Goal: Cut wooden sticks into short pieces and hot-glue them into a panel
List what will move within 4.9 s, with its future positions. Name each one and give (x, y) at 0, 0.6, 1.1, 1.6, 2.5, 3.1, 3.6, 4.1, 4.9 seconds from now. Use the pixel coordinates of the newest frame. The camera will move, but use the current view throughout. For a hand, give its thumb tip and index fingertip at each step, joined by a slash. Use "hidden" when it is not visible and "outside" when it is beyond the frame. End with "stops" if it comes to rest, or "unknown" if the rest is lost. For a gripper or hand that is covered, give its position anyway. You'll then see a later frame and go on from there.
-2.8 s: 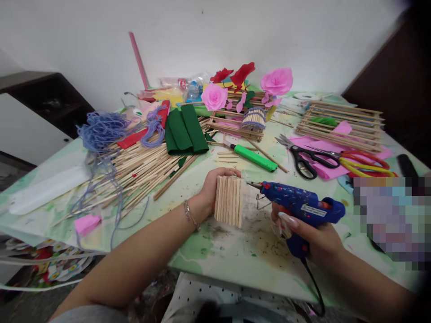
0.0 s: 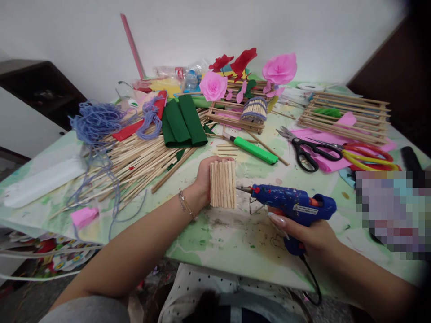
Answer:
panel of glued wooden sticks: (224, 185) (223, 183) (223, 183) (221, 181) (218, 177) (218, 176) (217, 176) (211, 172) (203, 167)
blue hot glue gun: (292, 205) (292, 205) (292, 206) (292, 207) (291, 211) (291, 212) (291, 214) (297, 180) (281, 183)
left hand: (225, 161)/(229, 160) (223, 161)/(229, 159) (224, 159)/(228, 159) (221, 157)/(225, 158) (217, 153)/(220, 157) (216, 153)/(221, 156) (215, 154)/(217, 157) (212, 147)/(214, 151) unknown
right hand: (267, 215)/(272, 217) (270, 215)/(275, 219) (268, 215)/(271, 217) (266, 220)/(270, 220) (264, 223)/(270, 225) (267, 223)/(271, 227) (268, 225)/(273, 227) (274, 185)/(279, 187) (270, 251)/(272, 242)

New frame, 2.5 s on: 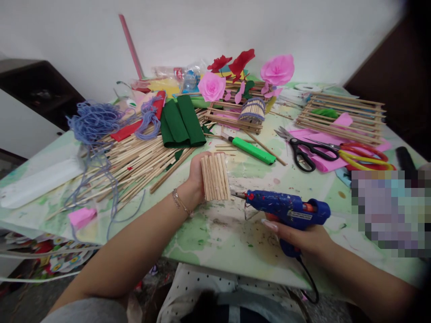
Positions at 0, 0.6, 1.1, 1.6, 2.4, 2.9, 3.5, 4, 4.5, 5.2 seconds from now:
panel of glued wooden sticks: (216, 177) (216, 176) (215, 176) (209, 172) (202, 167) (197, 164) (215, 186) (219, 192) stops
blue hot glue gun: (287, 210) (287, 211) (286, 213) (293, 179) (278, 182) stops
short wooden stick: hidden hidden hidden (225, 195) (225, 195) (222, 193) (244, 193) (238, 197) stops
right hand: (261, 222)/(267, 224) (265, 222)/(268, 226) (265, 224)/(270, 226) (271, 185)/(276, 187) (267, 249)/(269, 241) (226, 200)/(226, 204) (234, 202)/(239, 203) (229, 205)/(237, 206) (230, 202)/(236, 204) (232, 201)/(236, 200)

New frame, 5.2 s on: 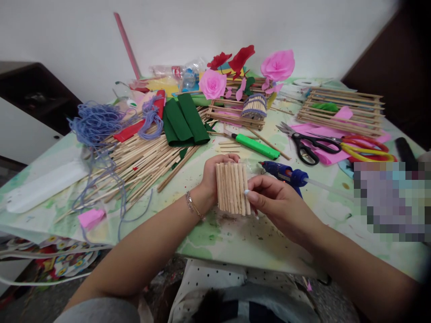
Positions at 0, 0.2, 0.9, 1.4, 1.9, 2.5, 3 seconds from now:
panel of glued wooden sticks: (232, 188) (233, 189) (233, 187) (233, 189) (233, 190) (238, 196) (243, 197)
short wooden stick: (246, 190) (246, 190) (245, 188) (247, 190) (246, 192) (252, 199) (256, 199)
left hand: (233, 162)/(235, 161) (233, 163)/(235, 162) (231, 164)/(234, 162) (235, 162)/(235, 162) (235, 164)/(234, 163) (239, 169)/(241, 170) (237, 168)/(240, 172)
right hand: (245, 194)/(248, 194) (245, 195)/(248, 194) (243, 197)/(248, 194) (251, 188)/(249, 205) (250, 192)/(249, 209) (254, 185)/(253, 207) (258, 180)/(239, 180)

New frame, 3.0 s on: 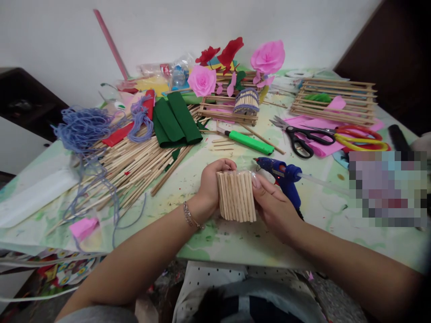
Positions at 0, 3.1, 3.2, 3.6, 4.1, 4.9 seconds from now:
panel of glued wooden sticks: (236, 196) (230, 182) (234, 189) (234, 193) (241, 199) (213, 176)
left hand: (230, 167)/(233, 171) (223, 160)/(222, 167) (224, 161)/(224, 167) (224, 168)/(226, 168) (232, 169)/(234, 175) (213, 148)/(215, 152)
right hand: (250, 178)/(232, 179) (247, 184)/(245, 203) (250, 182)/(248, 202) (249, 185)/(248, 203) (253, 178)/(243, 191) (252, 176)/(236, 189)

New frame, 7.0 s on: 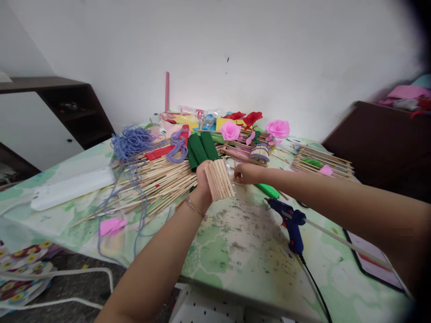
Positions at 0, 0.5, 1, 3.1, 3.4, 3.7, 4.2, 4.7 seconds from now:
panel of glued wooden sticks: hidden hidden (235, 197) (243, 205) (242, 207) (243, 205) (249, 195) (248, 195)
short wooden stick: hidden (245, 167) (255, 204) (253, 206) (254, 208) (256, 205) (261, 196) (254, 197)
right hand: (235, 182)/(233, 178) (244, 165)/(240, 163) (250, 193)/(251, 178) (244, 203)/(258, 210) (246, 205)/(261, 207) (248, 205)/(262, 205) (250, 193)/(266, 195) (243, 192)/(261, 196)

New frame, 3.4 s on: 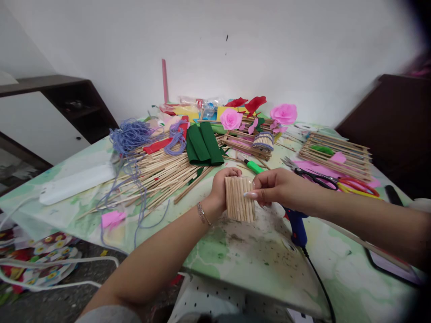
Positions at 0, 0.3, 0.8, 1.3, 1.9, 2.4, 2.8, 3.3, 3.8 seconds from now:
panel of glued wooden sticks: (240, 199) (241, 197) (247, 186) (246, 187) (244, 183) (231, 172) (239, 190) (242, 207) (242, 206)
short wooden stick: (252, 200) (254, 197) (259, 188) (251, 189) (254, 186) (247, 180) hidden hidden hidden
left hand: (236, 175)/(237, 176) (234, 172)/(235, 175) (232, 161)/(242, 170) (235, 159)/(254, 176) (233, 162)/(248, 175) (224, 151)/(238, 165) (249, 169)/(256, 188) unknown
right hand: (242, 198)/(259, 200) (243, 198)/(260, 197) (247, 185)/(266, 186) (238, 184)/(259, 188) (247, 179)/(255, 183) (250, 166)/(257, 167) (255, 171)/(248, 164) (253, 216)/(243, 198) (251, 212)/(242, 203)

